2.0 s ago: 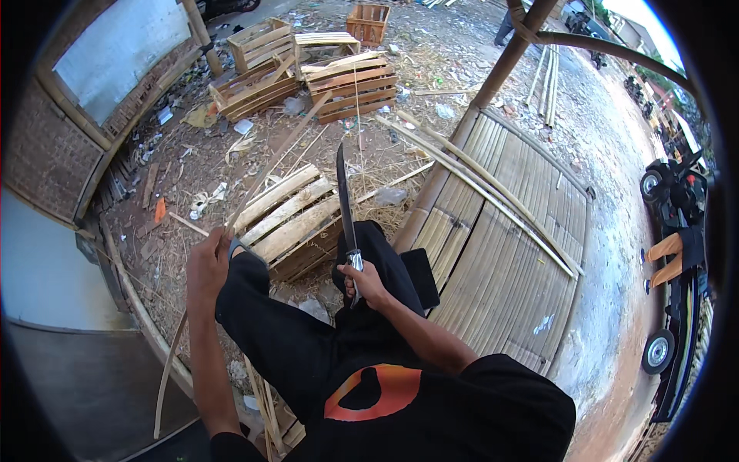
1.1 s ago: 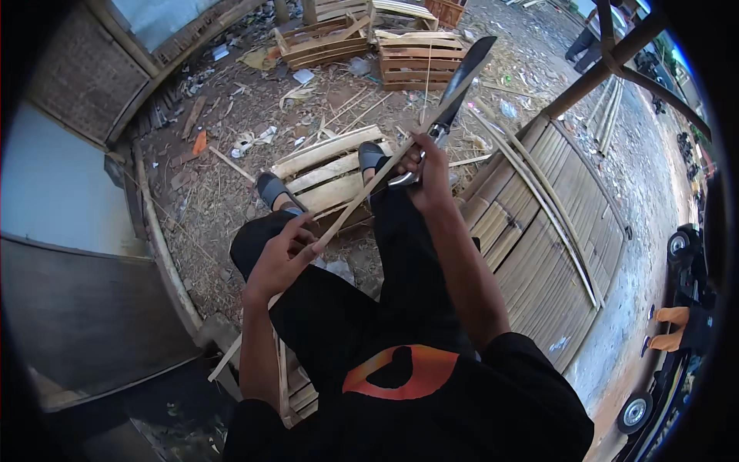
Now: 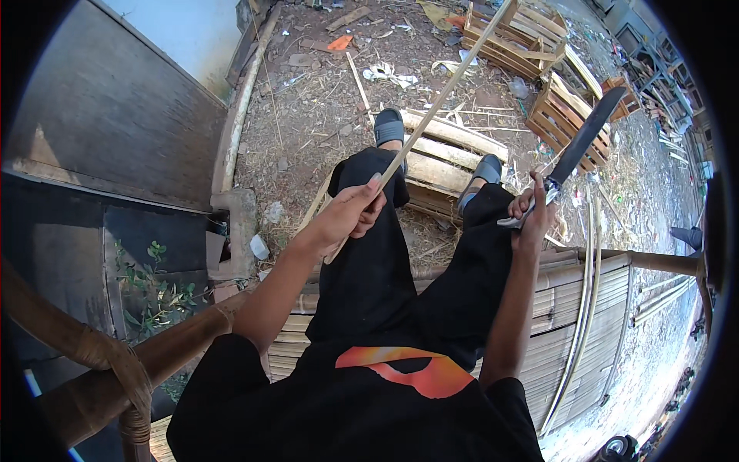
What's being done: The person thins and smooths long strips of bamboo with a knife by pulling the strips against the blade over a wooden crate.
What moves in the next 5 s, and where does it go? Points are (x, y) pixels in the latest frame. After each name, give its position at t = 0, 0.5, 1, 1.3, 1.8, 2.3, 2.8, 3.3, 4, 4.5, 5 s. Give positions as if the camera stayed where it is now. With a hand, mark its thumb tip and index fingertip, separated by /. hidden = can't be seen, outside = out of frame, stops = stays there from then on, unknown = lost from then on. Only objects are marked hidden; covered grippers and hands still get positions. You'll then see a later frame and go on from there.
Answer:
large machete knife: (572, 156) (538, 131) (561, 152) (553, 148) (505, 39) (476, 68) (444, 110) (439, 171) (478, 176) (416, 192) (425, 190)
long thin bamboo strip: (425, 121) (470, 88) (471, 80) (435, 64) (429, 16) outside outside (422, 5) (423, 166) (420, 203) (429, 207)
left hand: (374, 179)/(373, 212) (434, 161)/(436, 190) (466, 124)/(476, 148) (449, 110)/(455, 124) (452, 146)/(452, 154) (447, 170)/(439, 163) outside unknown
right hand: (541, 179)/(533, 171) (495, 184)/(497, 185) (513, 187)/(511, 187) (506, 182)/(507, 177) (467, 109)/(476, 94) (445, 124)/(452, 125) (421, 153)/(428, 154) (421, 194)/(428, 190) (450, 242)/(458, 244) (396, 275)/(401, 273) (408, 279)/(412, 271)

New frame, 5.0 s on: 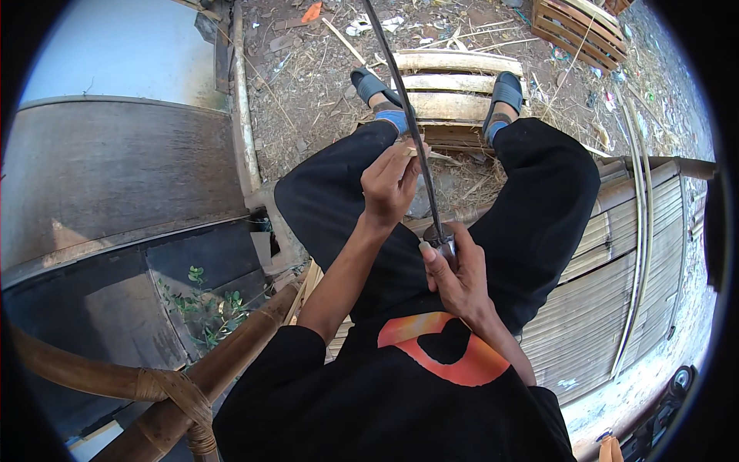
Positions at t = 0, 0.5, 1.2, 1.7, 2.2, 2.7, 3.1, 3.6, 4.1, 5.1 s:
large machete knife: (416, 139) (432, 138) (433, 155) (427, 163) (440, 170) (491, 165) (490, 163) (487, 118) (475, 141) (455, 155)
long thin bamboo strip: (432, 155) (426, 152) (397, 162) (440, 164) (440, 164) (370, 141) (375, 147) (429, 144) (466, 177) (459, 182)
left hand: (421, 153)/(418, 145) (426, 154)/(426, 143) (386, 158)/(395, 142) (478, 55)/(491, 18) (485, 92)/(508, 58) (282, 96)/(242, 91) (310, 132)/(312, 121) (434, 147)/(431, 125) (466, 186)/(470, 165) (456, 185)/(464, 176)
right hand: (420, 249)/(429, 234) (435, 245)/(435, 235) (441, 260)/(451, 243) (440, 264)/(452, 259) (452, 256)/(465, 258) (492, 233)/(492, 251) (491, 229)/(491, 244) (478, 246)/(489, 240) (466, 253)/(480, 246) (463, 255)/(478, 243)

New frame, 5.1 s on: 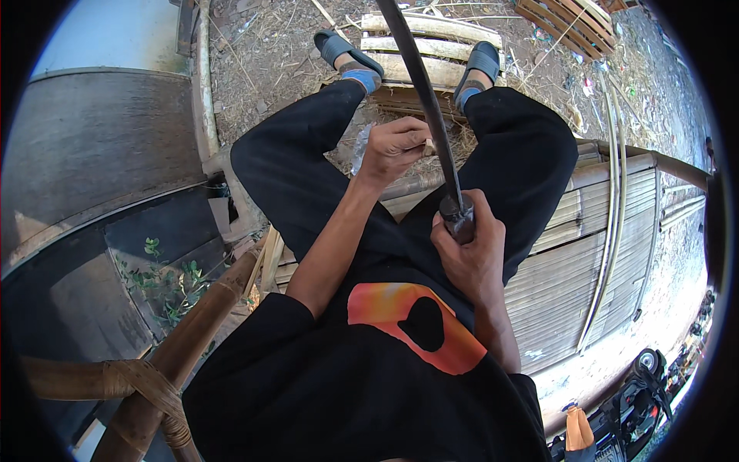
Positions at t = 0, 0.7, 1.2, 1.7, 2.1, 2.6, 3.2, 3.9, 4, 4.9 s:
large machete knife: (432, 113) (433, 114) (444, 117) (443, 111) (391, 134) (429, 124) (465, 119) (415, 90) (380, 109) (356, 153)
long thin bamboo strip: (430, 144) (428, 148) (430, 152) (380, 143) (353, 161) (359, 216) (342, 240) (338, 121) (363, 113) (430, 81)
left hand: (427, 147)/(437, 137) (430, 150)/(438, 138) (433, 152)/(441, 141) (378, 152)/(374, 135) (304, 171)/(322, 172) (322, 267)/(349, 257) (198, 400)/(203, 362) (299, 243)/(318, 239) (331, 214)/(343, 226) (386, 178)/(383, 176)
right hand: (436, 221)/(452, 209) (438, 220)/(453, 209) (438, 221)/(451, 211) (433, 204)/(445, 205) (410, 214)/(423, 215) (431, 211)/(439, 218) (446, 205)/(455, 211) (434, 209)/(447, 199) (433, 207)/(444, 192) (427, 184)/(458, 168)

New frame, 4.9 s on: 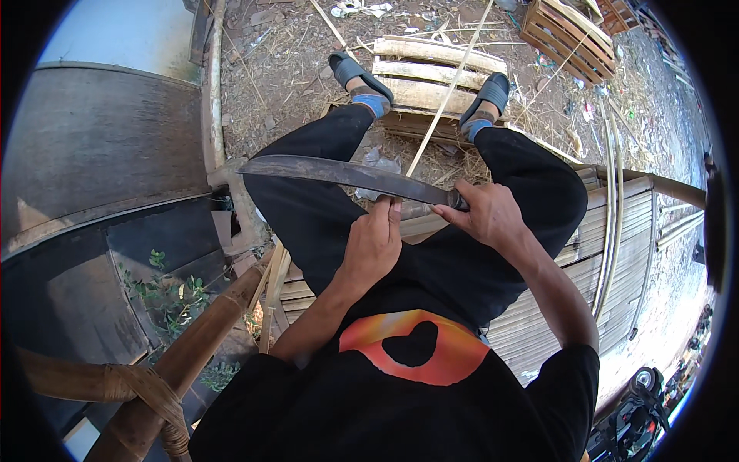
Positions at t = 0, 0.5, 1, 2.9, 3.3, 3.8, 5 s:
large machete knife: (369, 179) (427, 120) (348, 186) (381, 163) (381, 129) (421, 100) (402, 139)
long thin bamboo strip: (441, 112) (442, 119) (413, 113) (426, 143) (435, 158) (426, 137) (423, 118)
left hand: (398, 205)/(395, 203) (384, 226)/(378, 235) (366, 213)/(362, 224) (340, 267)/(337, 271) (342, 273)/(338, 278) (354, 249)/(355, 264) (372, 225)/(366, 236)
right hand: (436, 211)/(465, 196) (473, 158)/(501, 163) (418, 199)/(445, 189) (448, 165)/(474, 164) (430, 165)/(451, 167) (403, 162)/(418, 172) (450, 168)/(476, 165)

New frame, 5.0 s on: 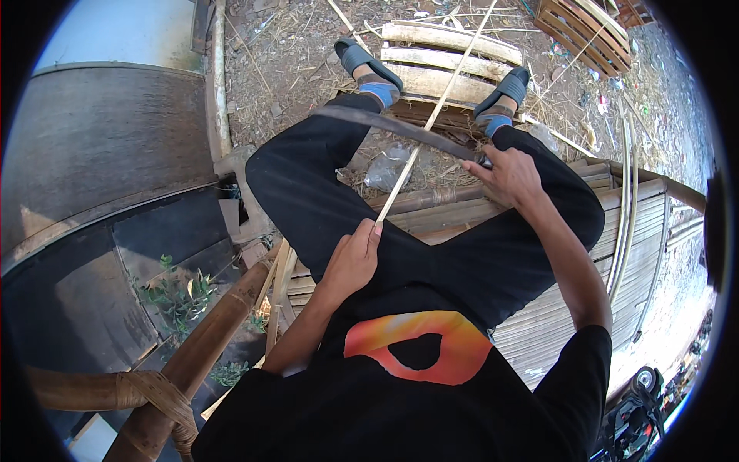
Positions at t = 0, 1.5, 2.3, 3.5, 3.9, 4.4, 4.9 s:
large machete knife: (413, 133) (435, 129) (492, 68) (450, 106) (457, 72) (470, 53) (592, 28)
long thin bamboo strip: (436, 112) (450, 130) (431, 153) (425, 131) (420, 119) (431, 118) (413, 93)
left hand: (380, 226)/(374, 236) (360, 254)/(356, 256) (323, 295)/(321, 297) (311, 304)/(309, 307) (305, 300)/(304, 304) (304, 300)/(304, 303) (327, 258)/(327, 265)
right hand: (464, 166)/(491, 162) (493, 145)/(515, 136) (522, 113)/(542, 119) (518, 100)/(540, 96) (522, 90)/(541, 87) (534, 65)/(554, 70) (591, 61)/(593, 89)

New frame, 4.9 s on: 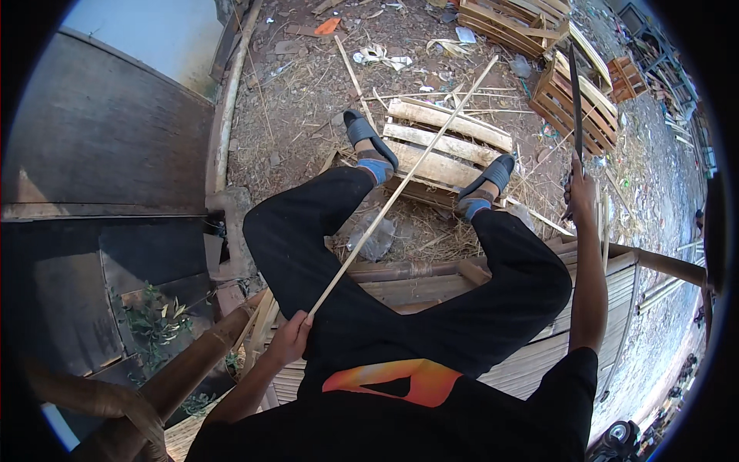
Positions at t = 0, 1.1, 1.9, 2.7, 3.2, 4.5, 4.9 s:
large machete knife: (577, 121) (513, 114) (474, 128) (453, 132) (510, 121) (430, 155) (469, 141)
long thin bamboo strip: (406, 179) (462, 164) (425, 151) (482, 167) (485, 156) (471, 142) (449, 150)
left hand: (309, 318)/(308, 324) (365, 284)/(358, 287) (350, 286)/(343, 291) (366, 260)/(359, 262) (377, 255)/(370, 257) (383, 244)/(376, 246) (367, 233)/(358, 242)
right hand: (571, 154)/(569, 179) (512, 180)/(515, 173) (507, 190)/(510, 176) (506, 195)/(508, 183) (508, 191)/(510, 182) (462, 221)/(469, 205) (466, 212)/(476, 205)

